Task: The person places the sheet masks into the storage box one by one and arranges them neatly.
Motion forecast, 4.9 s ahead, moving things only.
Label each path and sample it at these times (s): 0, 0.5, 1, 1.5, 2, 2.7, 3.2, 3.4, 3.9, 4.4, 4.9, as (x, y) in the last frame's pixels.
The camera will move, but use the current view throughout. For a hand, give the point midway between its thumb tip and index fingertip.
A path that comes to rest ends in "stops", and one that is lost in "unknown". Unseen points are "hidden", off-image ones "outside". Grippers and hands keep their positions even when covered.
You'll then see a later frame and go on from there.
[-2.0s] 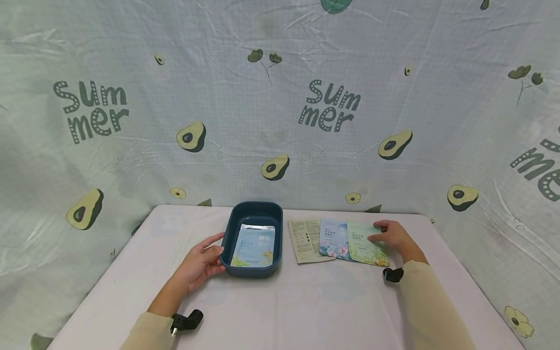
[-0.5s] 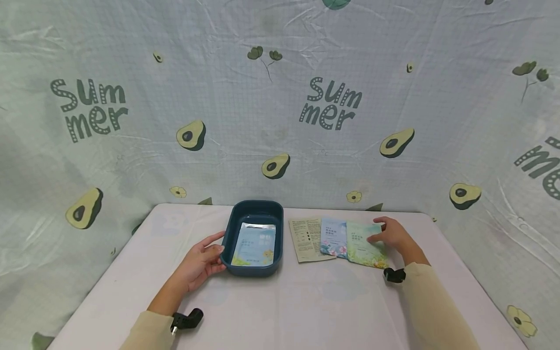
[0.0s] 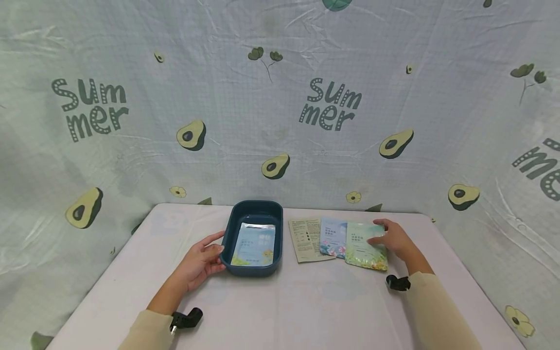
green sheet mask packet: (366, 246) (364, 247) (361, 250) (356, 255) (352, 260) (339, 261) (328, 260) (322, 260) (308, 255) (294, 250) (282, 243)
right hand: (368, 232) (367, 233) (366, 234) (360, 237) (355, 241) (344, 241) (333, 241) (327, 240) (314, 237) (301, 231) (290, 223)

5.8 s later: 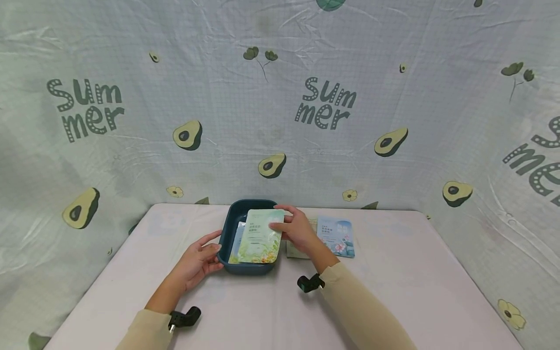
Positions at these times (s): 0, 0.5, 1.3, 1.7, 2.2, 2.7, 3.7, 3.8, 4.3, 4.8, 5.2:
green sheet mask packet: (261, 235) (252, 234) (251, 238) (251, 239) stops
right hand: (268, 215) (258, 213) (256, 219) (258, 220) (262, 222) (264, 222) (292, 218) (295, 219) (310, 224) (320, 226) (327, 224)

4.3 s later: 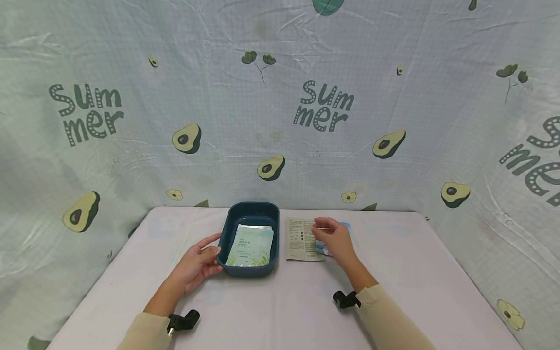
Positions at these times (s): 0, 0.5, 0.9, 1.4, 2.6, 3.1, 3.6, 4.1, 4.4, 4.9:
right hand: (309, 225) (319, 227) (326, 225) (332, 223) (335, 223) stops

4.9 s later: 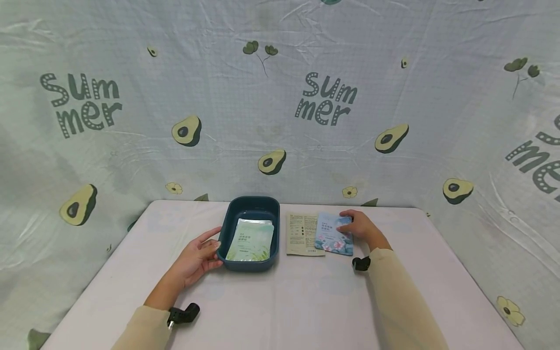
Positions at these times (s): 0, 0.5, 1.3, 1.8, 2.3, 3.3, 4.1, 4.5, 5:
blue sheet mask packet with pink flowers: (334, 234) (334, 235) (333, 237) (330, 238) (330, 239) (318, 242) (299, 242) (288, 242) (277, 238)
right hand: (335, 222) (337, 221) (337, 223) (334, 224) (335, 224) (324, 225) (305, 223) (293, 222) (283, 218)

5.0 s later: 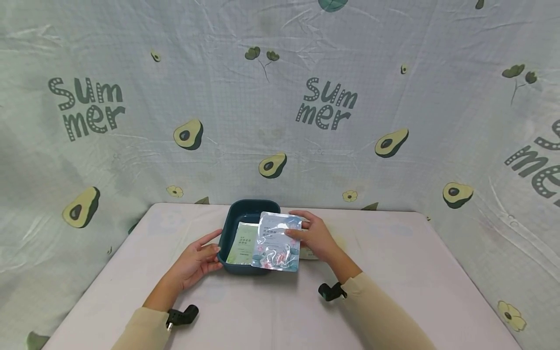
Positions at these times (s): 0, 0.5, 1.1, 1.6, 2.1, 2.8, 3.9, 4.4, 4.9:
blue sheet mask packet with pink flowers: (277, 241) (267, 236) (256, 231) (252, 233) (251, 239) (250, 240) stops
right hand: (283, 221) (275, 216) (265, 212) (258, 212) (256, 218) (262, 221) (284, 219) (294, 218) (306, 217)

